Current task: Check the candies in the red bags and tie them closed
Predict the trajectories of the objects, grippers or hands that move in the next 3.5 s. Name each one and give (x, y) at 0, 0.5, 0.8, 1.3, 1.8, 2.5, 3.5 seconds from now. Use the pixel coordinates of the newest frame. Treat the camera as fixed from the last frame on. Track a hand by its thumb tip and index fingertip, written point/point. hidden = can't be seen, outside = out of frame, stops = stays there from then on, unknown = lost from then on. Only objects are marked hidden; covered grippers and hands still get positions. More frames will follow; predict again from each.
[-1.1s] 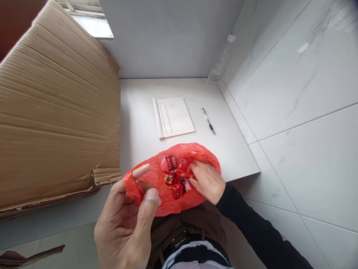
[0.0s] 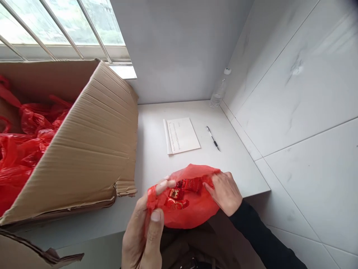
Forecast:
red plastic bag of candies: (186, 198) (190, 205) (188, 230) (185, 223) (183, 222) (165, 214) (170, 199)
left hand: (156, 209)/(161, 187) (142, 199)/(153, 186) (169, 193)/(171, 181) (176, 189)/(176, 202) (184, 184)/(188, 198) (165, 179)/(167, 205) (158, 185)/(156, 180)
right hand: (207, 181)/(205, 179) (235, 184)/(230, 175) (218, 223)/(205, 245) (189, 185)/(175, 171) (184, 180)/(177, 177) (175, 177)/(180, 189) (172, 178)/(174, 185)

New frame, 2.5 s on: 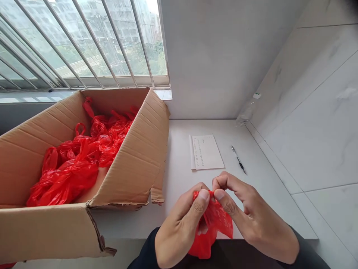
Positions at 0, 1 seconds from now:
red plastic bag of candies: (208, 224) (207, 212)
left hand: (208, 192)/(208, 216) (194, 196)/(197, 191)
right hand: (217, 192)/(219, 204) (209, 192)/(209, 199)

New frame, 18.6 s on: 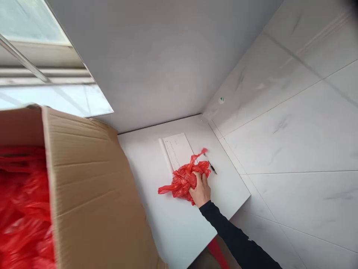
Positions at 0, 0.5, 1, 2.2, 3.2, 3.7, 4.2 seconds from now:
red plastic candy bag: (178, 187) (177, 196) (163, 192) stops
red plastic candy bag: (197, 169) (207, 192) (247, 203) stops
red plastic candy bag: (189, 187) (206, 216) (212, 221) (216, 210) (217, 226) (223, 227) (226, 221)
right hand: (192, 187)/(193, 174) (203, 214)/(207, 189) (222, 216)/(216, 207) (222, 208)/(218, 198) (223, 218)/(220, 217) (230, 210)/(225, 205) (238, 199)/(233, 196)

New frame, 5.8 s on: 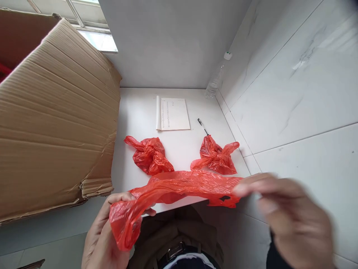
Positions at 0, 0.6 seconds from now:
left hand: (121, 212)/(126, 203) (145, 198)/(137, 190)
right hand: (252, 192)/(243, 181) (191, 196)/(187, 190)

